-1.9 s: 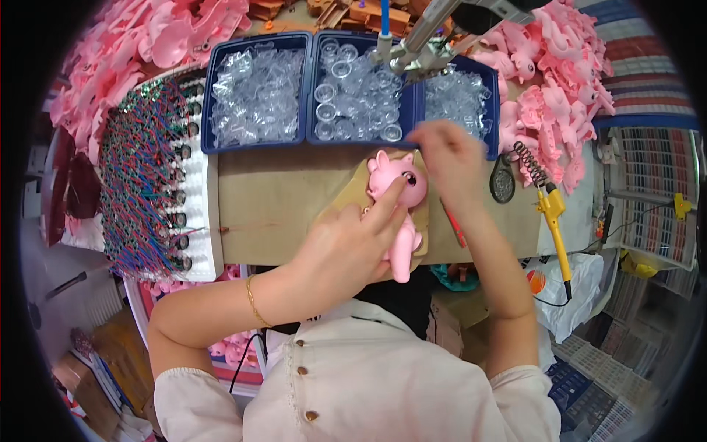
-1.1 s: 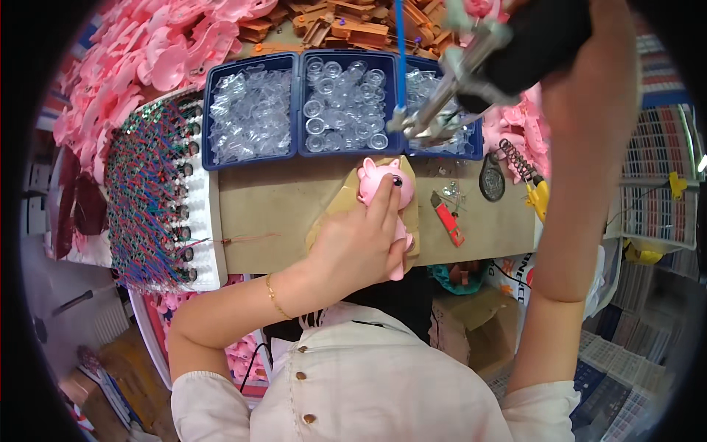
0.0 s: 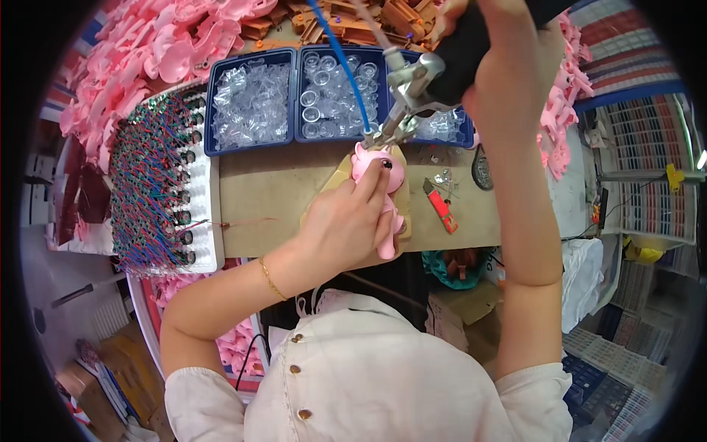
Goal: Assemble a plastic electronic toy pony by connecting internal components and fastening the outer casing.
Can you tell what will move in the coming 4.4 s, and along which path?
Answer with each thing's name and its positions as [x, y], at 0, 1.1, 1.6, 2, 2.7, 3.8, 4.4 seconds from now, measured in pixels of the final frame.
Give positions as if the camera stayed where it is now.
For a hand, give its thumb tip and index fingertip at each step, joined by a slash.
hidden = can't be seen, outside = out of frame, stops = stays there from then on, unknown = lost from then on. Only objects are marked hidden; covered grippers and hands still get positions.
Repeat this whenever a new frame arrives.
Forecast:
pink toy pony: [382, 199] [380, 205] [373, 225] [378, 226] [376, 209] [375, 206] [357, 218]
black electric screwdriver: [453, 64] [520, 70] [554, 67] [546, 86] [491, 125] [507, 233] [495, 118]
left hand: [387, 217]/[380, 177] [355, 215]/[373, 175] [410, 188]/[404, 170] [414, 170]/[411, 160] [364, 230]/[366, 197] [362, 237]/[361, 207] [275, 101]/[270, 96]

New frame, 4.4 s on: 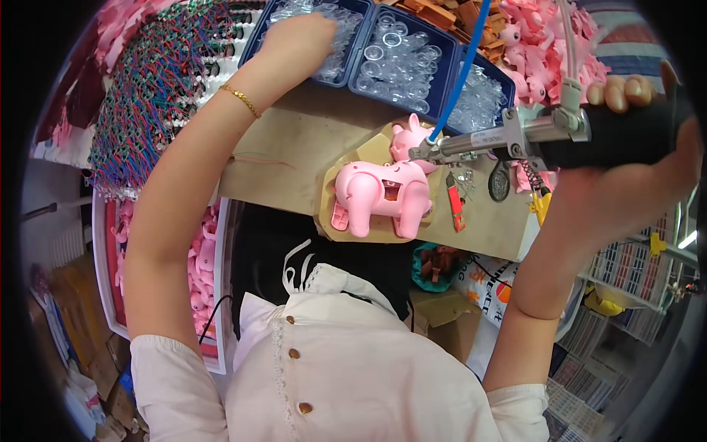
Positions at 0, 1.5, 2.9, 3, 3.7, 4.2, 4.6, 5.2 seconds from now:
pink toy pony: [387, 186] [387, 186] [396, 180] [401, 182] [393, 169] [395, 174] [396, 159] [321, 207]
black electric screwdriver: [574, 135] [503, 106] [507, 21] [513, 23] stops
left hand: [325, 46]/[321, 39] [353, 264]/[362, 249] [353, 214]/[374, 179] [354, 223]/[377, 174] [359, 208]/[375, 163] [360, 217]/[372, 184] [360, 213]/[376, 179] [279, 165]/[338, 189]

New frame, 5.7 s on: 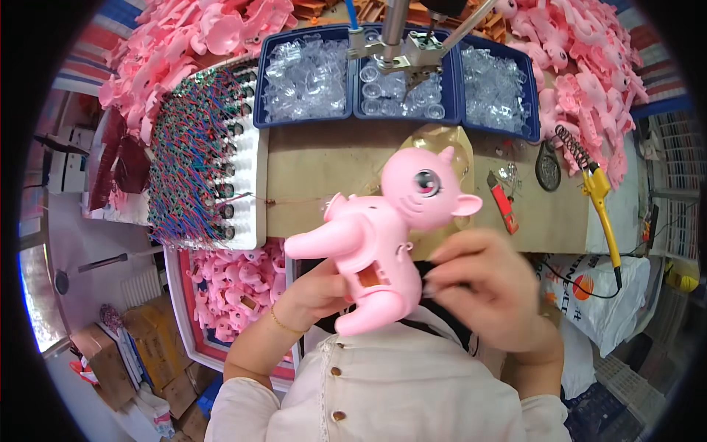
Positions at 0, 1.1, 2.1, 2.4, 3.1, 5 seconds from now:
pink toy pony: [381, 234] [391, 240] [410, 243] [395, 303] [407, 299] hidden
left hand: [345, 277]/[383, 231] [385, 287]/[384, 240] [381, 276]/[372, 233] [379, 338]/[377, 251] [399, 363]/[410, 287] [411, 26]/[402, 14]
right hand: [440, 282]/[435, 263] [452, 242]/[437, 193] [442, 269]/[424, 220] [418, 336]/[398, 285] [421, 355]/[397, 296] [521, 32]/[526, 33]

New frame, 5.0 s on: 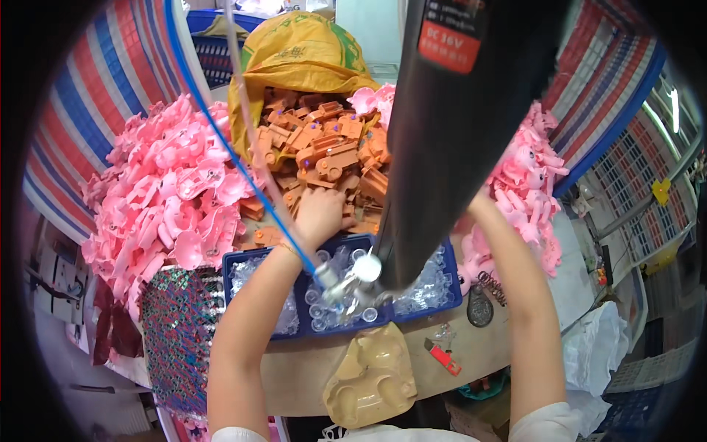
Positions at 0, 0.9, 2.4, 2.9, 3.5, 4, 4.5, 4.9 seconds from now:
orange motor gearbox: hidden [297, 387] [378, 414] [372, 392] stops
colored wire harness with speaker: hidden hidden hidden hidden hidden [211, 364] [207, 367] [293, 398]
left hand: [341, 219]/[333, 204] [280, 374]/[290, 355] [363, 427]/[364, 405] [341, 409]/[334, 393] [187, 370]/[187, 357] [204, 369]/[205, 359] [196, 364]/[195, 355] [263, 382]/[271, 366]
right hand: [440, 178]/[444, 175] [396, 423]/[402, 406] [400, 424]/[393, 402] [409, 374]/[391, 355] [415, 385]/[407, 380] [388, 408]/[381, 407] [355, 435]/[348, 434] [347, 424]/[341, 423]

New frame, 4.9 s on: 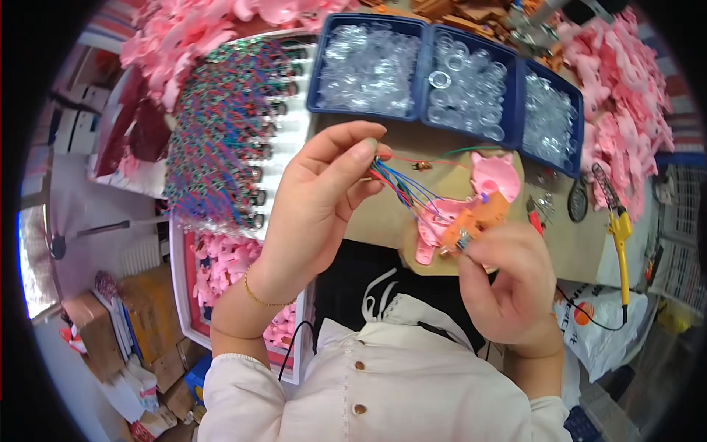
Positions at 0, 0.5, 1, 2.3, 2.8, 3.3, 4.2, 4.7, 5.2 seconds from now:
colored wire harness with speaker: [400, 182] [434, 216] [420, 200] [406, 255] [438, 203] [431, 226] [438, 239] [435, 239] [434, 243]
yellow soldering iron: [620, 230] [620, 230] [620, 230] [620, 230] [620, 230] [623, 224] [558, 304] [522, 330] [498, 321]
left hand: [358, 144]/[376, 128] [418, 220]/[420, 192] [403, 219]/[404, 207] [386, 255]/[380, 252] [426, 212]/[427, 201] [418, 249]/[424, 236] [439, 257]/[440, 251] [444, 251]/[439, 247] [445, 249]/[441, 249]
right hand: [461, 255]/[467, 245] [457, 222]/[459, 206] [491, 236]/[492, 218] [395, 197]/[388, 182] [580, 260]/[581, 250] [622, 236]/[635, 220] [558, 338]/[583, 303] [507, 378]/[546, 335] [485, 348]/[510, 326]

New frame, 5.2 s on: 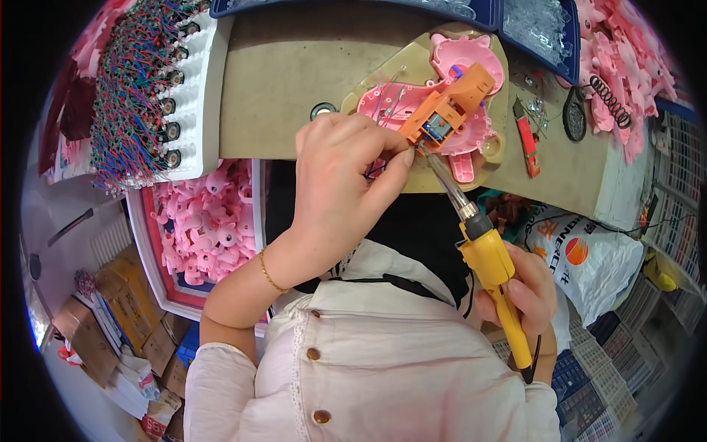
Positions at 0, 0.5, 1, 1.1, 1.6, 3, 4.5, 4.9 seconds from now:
colored wire harness with speaker: [384, 149] [382, 151] [384, 151] [382, 151] [384, 146] [407, 108] [404, 143] [403, 133]
yellow soldering iron: [487, 260] [475, 257] [482, 255] [478, 255] [503, 262] [525, 244] [579, 232] [555, 247]
left hand: [402, 157]/[396, 157] [402, 157]/[393, 155] [404, 156]/[395, 154] [404, 156]/[394, 154] [403, 160]/[396, 157] [406, 146]/[416, 133] [404, 178]/[413, 166] [416, 158]/[417, 153]
right hand: [471, 296]/[505, 267] [478, 290]/[482, 247] [473, 288]/[499, 253] [470, 289]/[493, 252] [472, 306]/[513, 288] [495, 298]/[549, 268] [553, 297]/[594, 249] [527, 308]/[579, 262]

